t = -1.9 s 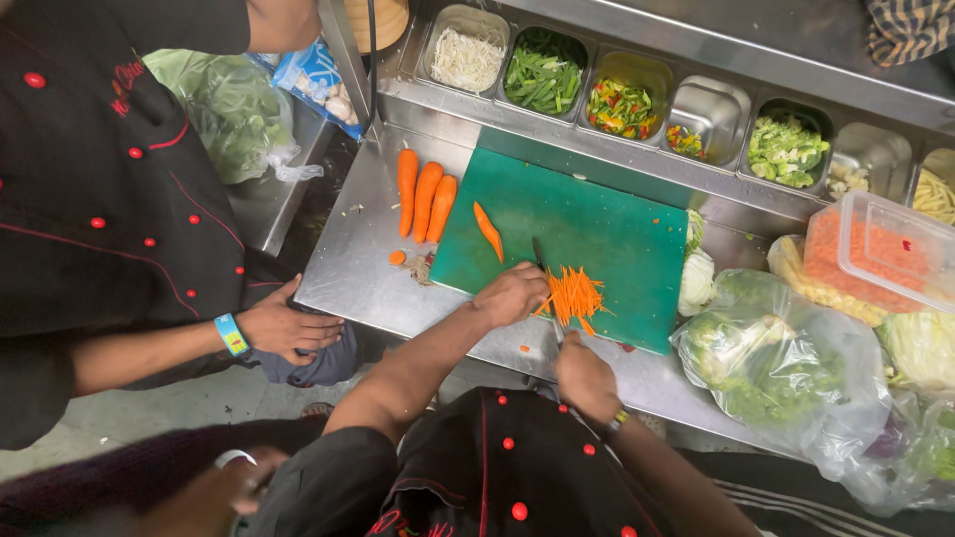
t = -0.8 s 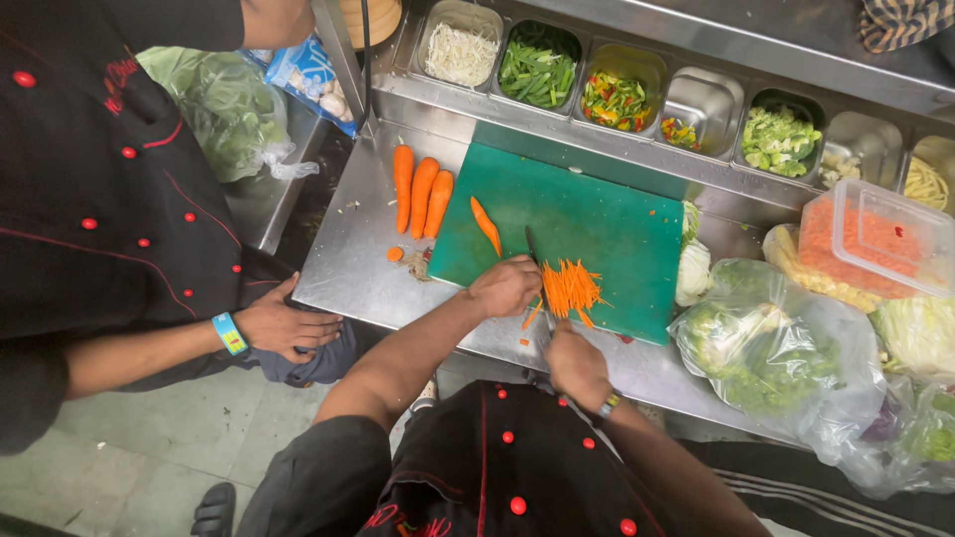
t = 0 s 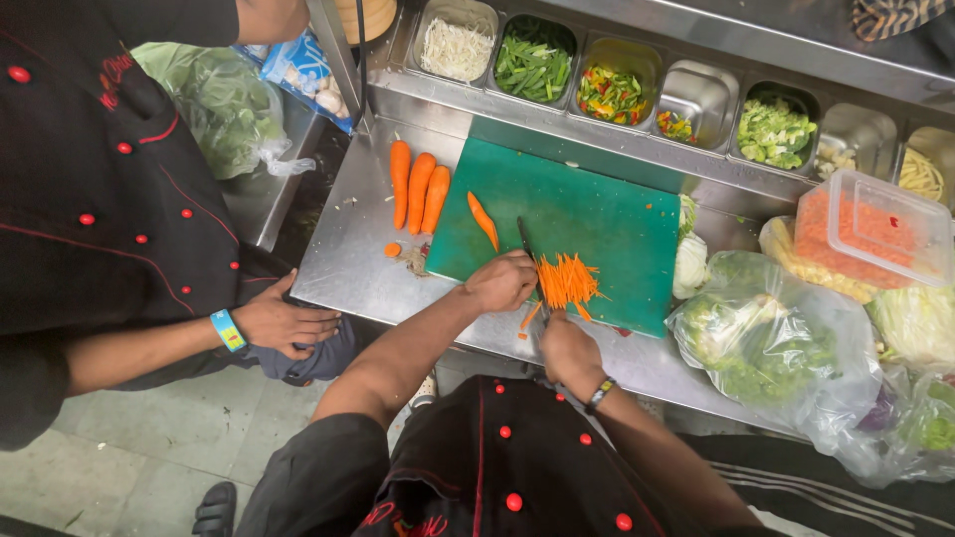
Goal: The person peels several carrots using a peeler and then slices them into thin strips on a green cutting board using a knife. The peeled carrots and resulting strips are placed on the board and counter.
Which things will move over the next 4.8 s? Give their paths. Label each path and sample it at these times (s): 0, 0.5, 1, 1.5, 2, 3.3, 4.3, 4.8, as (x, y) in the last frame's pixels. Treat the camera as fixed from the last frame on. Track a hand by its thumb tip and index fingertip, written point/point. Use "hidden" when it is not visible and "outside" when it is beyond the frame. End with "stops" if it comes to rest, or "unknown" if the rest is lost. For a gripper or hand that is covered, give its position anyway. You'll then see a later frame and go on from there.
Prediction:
black-handled kitchen knife: (534, 276) (587, 238) (602, 248) (634, 263) (617, 292) (568, 315) (556, 306) (552, 287)
pile of thin carrot strips: (567, 282) (560, 275) (579, 266) (605, 268) (597, 260) stops
slim tapered carrot piece: (483, 219) (483, 219) (483, 219) (483, 219) (483, 219) (551, 289) (548, 287) (556, 289)
left hand: (528, 285)/(525, 287) (565, 316)/(524, 259) (602, 301)/(549, 247) (577, 273)/(559, 253) (556, 325)/(545, 324) (541, 286)/(544, 281) (543, 285)/(545, 284) (548, 289)/(546, 283)
right hand: (558, 366)/(562, 329) (595, 337)/(590, 324) (617, 311)/(607, 296) (630, 330)/(625, 315) (616, 367)/(609, 353) (591, 370)/(593, 348) (584, 368)/(585, 340) (579, 374)/(579, 341)

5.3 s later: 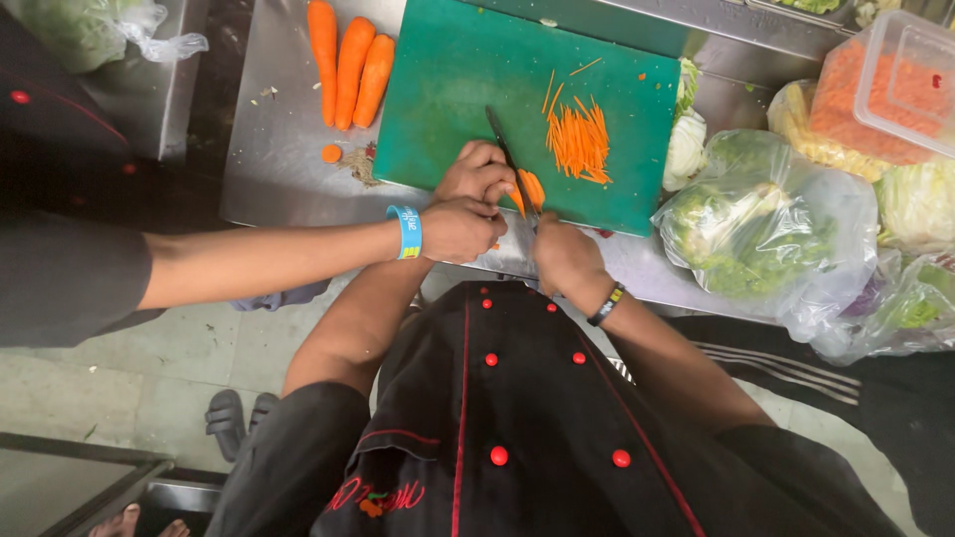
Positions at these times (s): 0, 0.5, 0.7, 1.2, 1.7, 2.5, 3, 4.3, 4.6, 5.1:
black-handled kitchen knife: (518, 180) (522, 193) (516, 179) (513, 188) (512, 177) (557, 174) (583, 191) (587, 195) stops
left hand: (515, 191)/(510, 180) (513, 190)/(510, 180) (511, 190)/(508, 182) (513, 197)/(511, 184) (508, 197)/(506, 187) (494, 193)/(486, 170) (489, 181)/(478, 160) (512, 267)/(517, 251) (503, 268)/(509, 260) (485, 176)/(485, 154)
right hand: (554, 280)/(554, 238) (544, 273)/(549, 247) (545, 282)/(547, 248) (535, 267)/(543, 235) (542, 266)/(546, 236) (560, 225)/(548, 220) (585, 261)/(575, 244) (573, 258)/(565, 237) (578, 257)/(572, 235) (576, 258)/(573, 236)

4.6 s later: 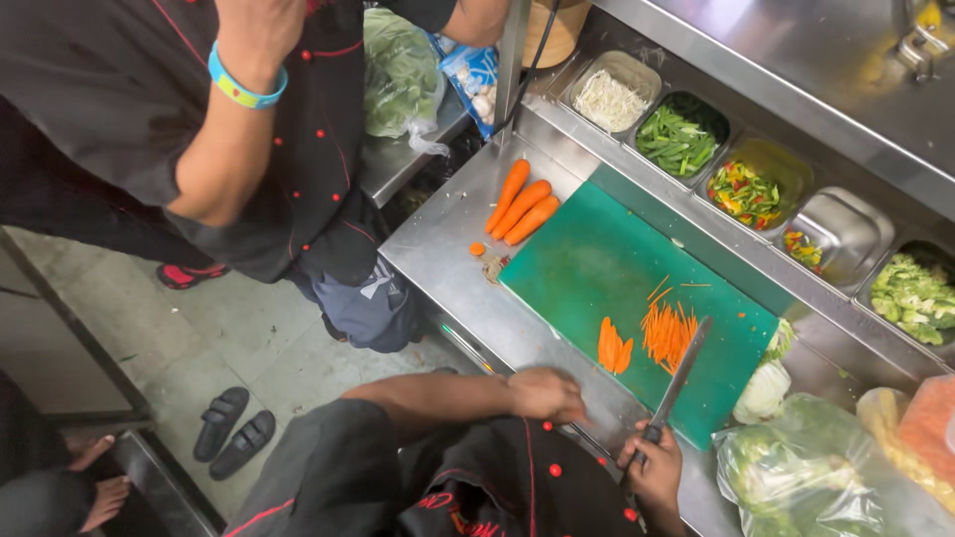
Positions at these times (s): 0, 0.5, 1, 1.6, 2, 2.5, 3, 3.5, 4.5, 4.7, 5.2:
black-handled kitchen knife: (671, 394) (673, 397) (675, 393) (679, 393) (681, 389) (660, 394) (698, 395) (683, 393) (654, 369) (625, 370) (674, 402)
left hand: (572, 414)/(581, 411) (599, 333)/(607, 317) (557, 269)/(535, 232) (598, 344)/(598, 336) (582, 257)/(559, 218) (919, 406)/(902, 346) (647, 327)/(646, 315) (632, 355)/(634, 346) outside outside (655, 376)/(657, 362)
right hand: (635, 450)/(639, 426) (633, 449)/(639, 427) (637, 441)/(641, 424) (632, 445)/(640, 425) (630, 446)/(638, 423) (618, 441)/(623, 421) (647, 461)/(641, 451) (632, 443)/(635, 425) (628, 434)/(632, 414) (631, 432)/(635, 413) (633, 447)/(640, 436)

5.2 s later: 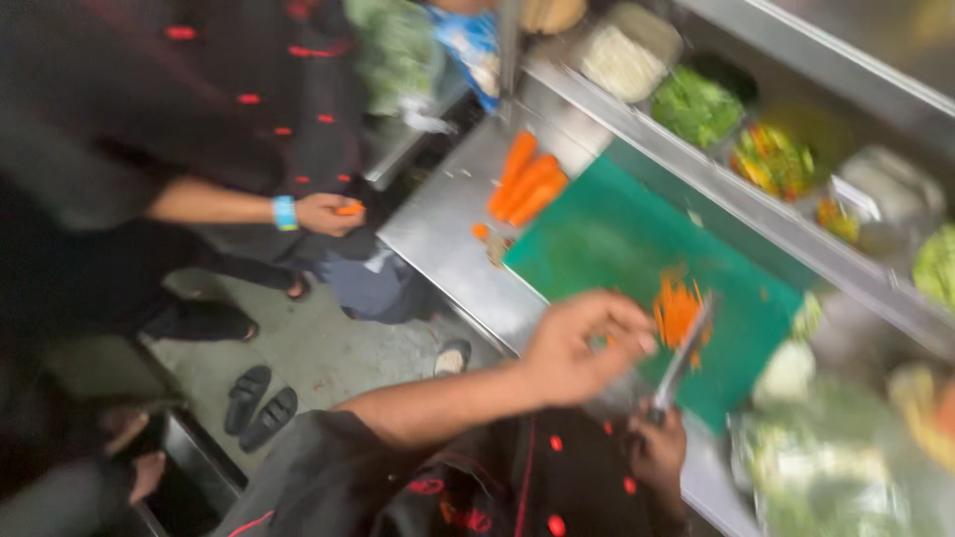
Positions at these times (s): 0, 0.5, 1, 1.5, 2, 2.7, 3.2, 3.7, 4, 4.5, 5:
black-handled kitchen knife: (677, 367) (662, 365) (656, 349) (650, 345) (643, 327) (645, 338) (643, 327) (659, 332) (650, 341) (640, 332) (636, 349)
slim tapered carrot piece: (620, 324) (636, 332) (641, 337) (638, 341) (629, 336) (635, 334) (639, 335) (634, 332) (638, 334) (650, 336) (652, 344)
left hand: (631, 343)/(634, 328) (622, 336)/(633, 315) (630, 338)/(641, 335) (631, 329)/(635, 332) (621, 326)/(626, 329) (624, 327)/(631, 328) (620, 331)/(626, 332) (621, 336)/(634, 330) (626, 335)/(630, 331) stops
right hand: (635, 413)/(643, 402) (638, 459)/(637, 438) (651, 416)/(665, 392) (643, 428)/(655, 406) (635, 414)/(648, 393) (625, 407)/(640, 388) (627, 409)/(640, 390) (638, 405)/(656, 388) (638, 424)/(653, 399) (640, 400)/(649, 385) (633, 416)/(644, 400)

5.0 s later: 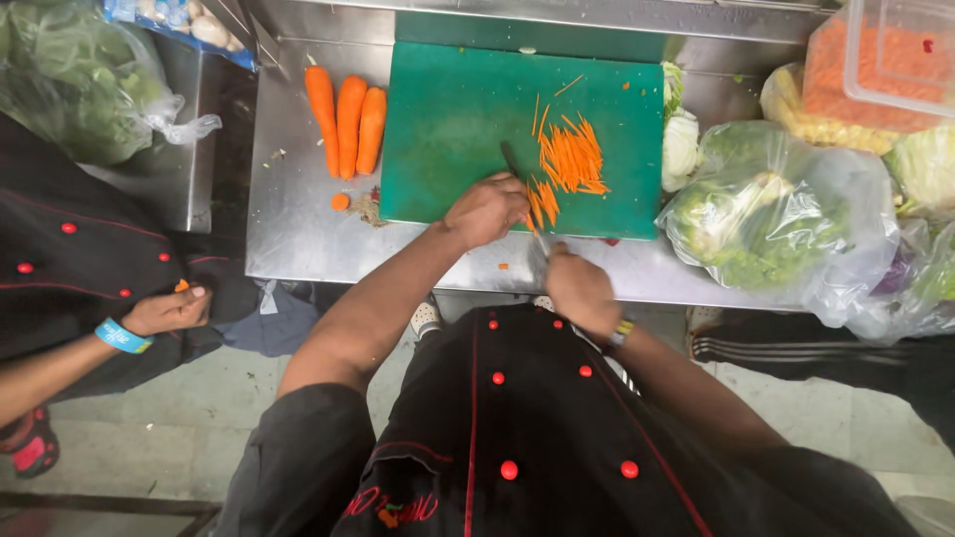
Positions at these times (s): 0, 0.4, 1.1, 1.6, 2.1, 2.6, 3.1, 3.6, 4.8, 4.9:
black-handled kitchen knife: (531, 218) (528, 201) (534, 211) (534, 207) (528, 205) (531, 206) (531, 204) (533, 197) hidden hidden
left hand: (519, 212)/(521, 211) (517, 212)/(523, 209) (518, 210)/(520, 208) (525, 210)/(529, 211) (526, 214)/(530, 213) (529, 218)/(530, 211) (527, 212)/(529, 209) (523, 211)/(526, 210) (563, 248)/(509, 182) (566, 247)/(514, 184)
right hand: (561, 276)/(563, 256) (563, 288)/(560, 255) (558, 268)/(561, 256) (559, 277)/(561, 259) (549, 270)/(551, 256) (553, 270)/(555, 258) (548, 282)/(551, 258) (547, 274)/(548, 255) (570, 269)/(579, 246) (566, 255)/(580, 228)

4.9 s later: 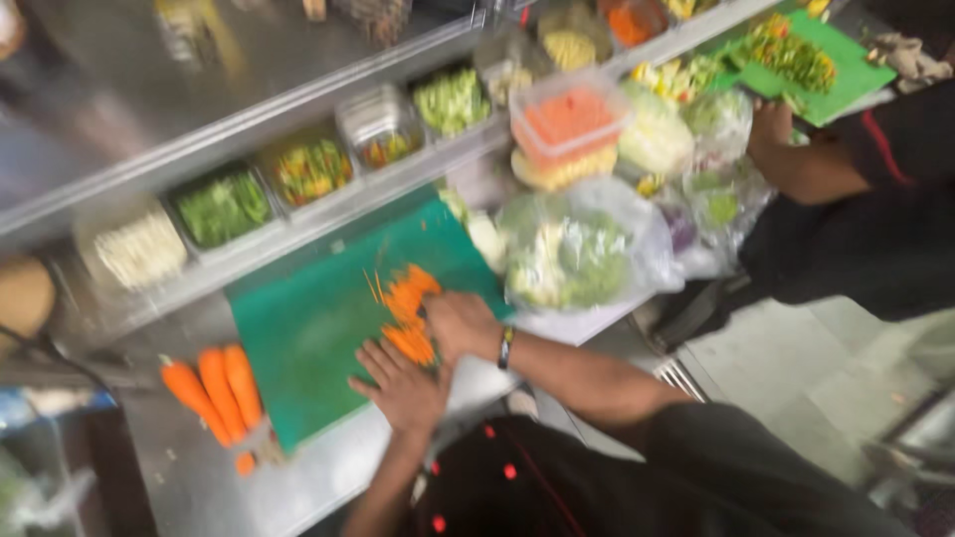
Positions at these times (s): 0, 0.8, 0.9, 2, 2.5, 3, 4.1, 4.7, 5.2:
black-handled kitchen knife: hidden hidden (412, 309) (410, 316) (360, 332) (366, 350) (402, 348) stops
pile of thin carrot strips: (412, 292) (406, 295) (417, 293) (402, 271) stops
thick peeled carrot: (243, 385) (243, 385) (243, 385) (228, 367) (292, 366) (305, 366) hidden (316, 370) (329, 358)
small round carrot end: hidden hidden hidden hidden hidden (360, 346) (192, 382) (187, 389) (187, 389)
left hand: (446, 355)/(375, 336) (399, 322)/(376, 323) (394, 345)/(384, 344) (206, 376)/(199, 366) (358, 373)/(342, 347) (360, 372)/(345, 344) (272, 360)/(239, 350) (343, 364)/(339, 346) (356, 349)/(351, 342)
right hand: (446, 362)/(443, 336) (460, 349)/(440, 329) (456, 351)/(441, 340) (477, 385)/(460, 371) (426, 382)/(400, 348) (425, 382)/(415, 364) (467, 396)/(450, 391) (463, 396)/(447, 386) (460, 394)/(442, 369)

